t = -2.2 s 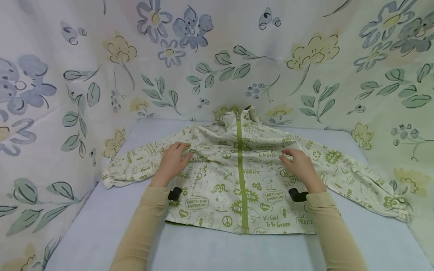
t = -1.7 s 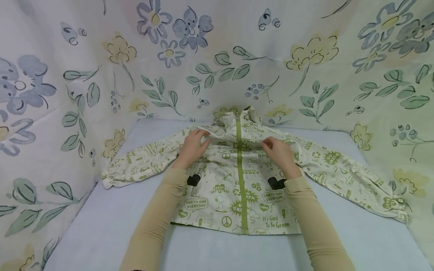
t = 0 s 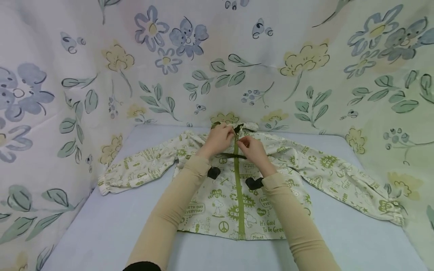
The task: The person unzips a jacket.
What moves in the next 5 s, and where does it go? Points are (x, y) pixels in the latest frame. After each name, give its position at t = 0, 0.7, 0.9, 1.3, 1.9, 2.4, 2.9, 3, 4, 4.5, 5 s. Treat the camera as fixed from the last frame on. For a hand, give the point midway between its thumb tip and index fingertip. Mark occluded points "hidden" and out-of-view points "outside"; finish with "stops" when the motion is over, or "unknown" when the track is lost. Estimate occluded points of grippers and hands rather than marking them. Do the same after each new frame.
left hand: (234, 135) (233, 142) (234, 144) (234, 137) (230, 126) (225, 122) (223, 119) (223, 118) (215, 113) (236, 133) (235, 150)
right hand: (237, 142) (236, 148) (235, 149) (235, 147) (235, 152) (235, 156) (236, 155) (236, 155) (237, 159) (239, 157) (239, 155)

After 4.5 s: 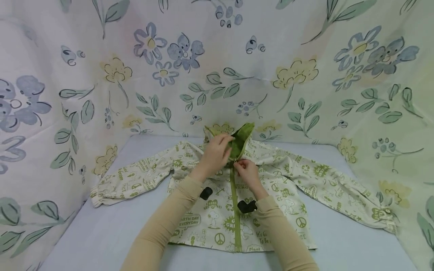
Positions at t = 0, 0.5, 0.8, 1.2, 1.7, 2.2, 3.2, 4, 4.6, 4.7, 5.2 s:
left hand: (232, 142) (231, 158) (230, 156) (230, 154) (229, 154) (223, 147) (219, 144) (215, 140) (211, 135) stops
right hand: (234, 165) (235, 163) (234, 163) (232, 161) (232, 162) (231, 167) (232, 174) (232, 179) (233, 185) (234, 185) (234, 189)

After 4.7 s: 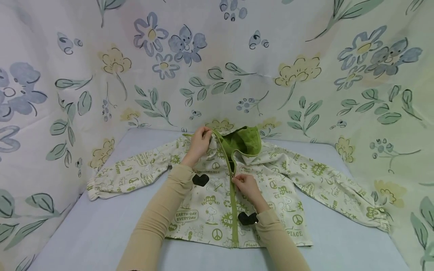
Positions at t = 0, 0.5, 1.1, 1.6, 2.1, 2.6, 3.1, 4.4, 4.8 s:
left hand: (211, 131) (210, 130) (207, 132) (217, 136) (234, 163) (230, 169) (230, 168) (227, 157) (227, 156)
right hand: (233, 182) (233, 186) (234, 188) (235, 187) (236, 186) (237, 186) (236, 182) (236, 192) (236, 194)

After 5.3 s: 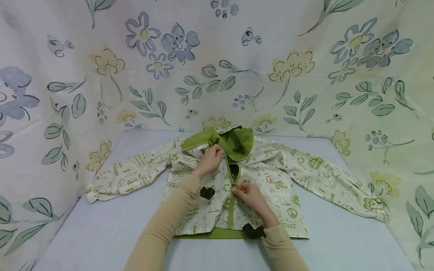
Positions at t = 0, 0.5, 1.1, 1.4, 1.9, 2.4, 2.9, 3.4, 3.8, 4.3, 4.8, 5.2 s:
left hand: (223, 152) (221, 149) (218, 147) (216, 145) (214, 143) (212, 141) (211, 140) (216, 144) (236, 163) (240, 180) (238, 185) (238, 186)
right hand: (234, 194) (234, 197) (234, 202) (234, 202) (235, 202) (235, 205) (237, 214) (239, 212) (242, 204) (243, 198) stops

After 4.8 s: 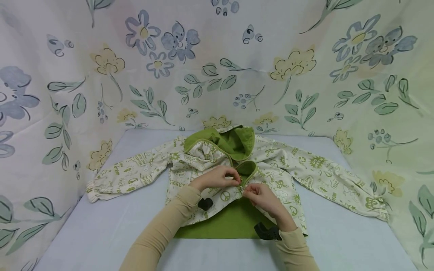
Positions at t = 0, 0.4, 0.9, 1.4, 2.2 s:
left hand: (239, 185) (239, 186) (234, 180) (231, 179) (235, 198)
right hand: (243, 197) (242, 199) (243, 205) (243, 210) (246, 210)

